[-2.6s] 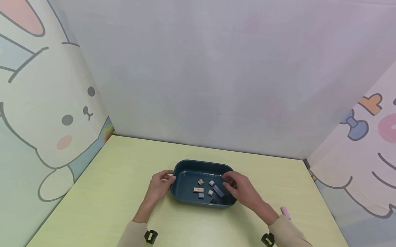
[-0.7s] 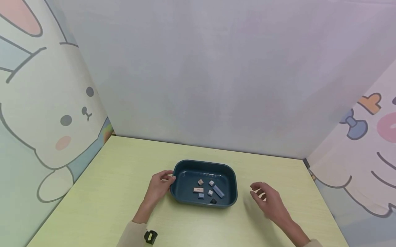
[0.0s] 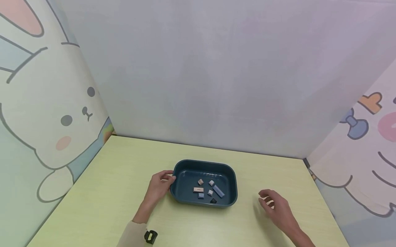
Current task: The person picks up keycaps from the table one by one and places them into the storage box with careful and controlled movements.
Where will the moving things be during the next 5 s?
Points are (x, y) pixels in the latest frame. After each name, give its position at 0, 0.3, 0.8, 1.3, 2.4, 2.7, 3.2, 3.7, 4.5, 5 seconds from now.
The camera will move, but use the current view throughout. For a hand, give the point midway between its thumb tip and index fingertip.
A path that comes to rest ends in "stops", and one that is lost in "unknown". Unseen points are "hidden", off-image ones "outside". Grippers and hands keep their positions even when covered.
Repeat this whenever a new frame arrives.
small pink keycap: hidden hidden (270, 215) (269, 214) (267, 212) (267, 210) (267, 208) (263, 204) (257, 197) (256, 192)
right hand: (262, 200) (266, 204) (271, 210) (272, 214) (269, 215) (269, 214) (268, 211) (264, 206) (258, 198) (257, 194)

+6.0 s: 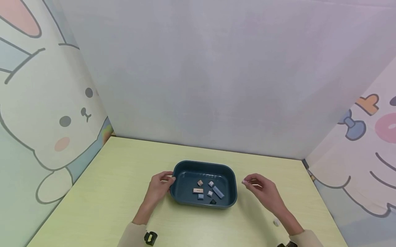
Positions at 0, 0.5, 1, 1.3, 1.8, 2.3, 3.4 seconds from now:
small pink keycap: (244, 182) (239, 178) (234, 175) (232, 174) (228, 173) (225, 172) (218, 172)
right hand: (246, 184) (240, 180) (235, 178) (233, 177) (229, 176) (226, 175) (217, 175)

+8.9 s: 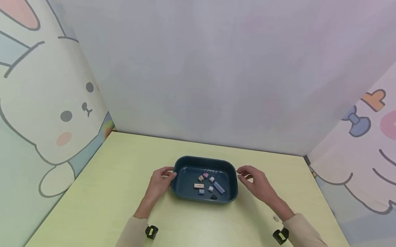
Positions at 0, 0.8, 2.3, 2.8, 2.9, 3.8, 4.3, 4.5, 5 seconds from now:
small white keycap: (277, 218) (277, 218) (277, 218) (277, 218) (277, 218) (277, 217) (277, 214) (276, 211) (274, 206)
right hand: (239, 177) (252, 185) (275, 203) (279, 212) (279, 213) (278, 222) (278, 218) (278, 215) (274, 208)

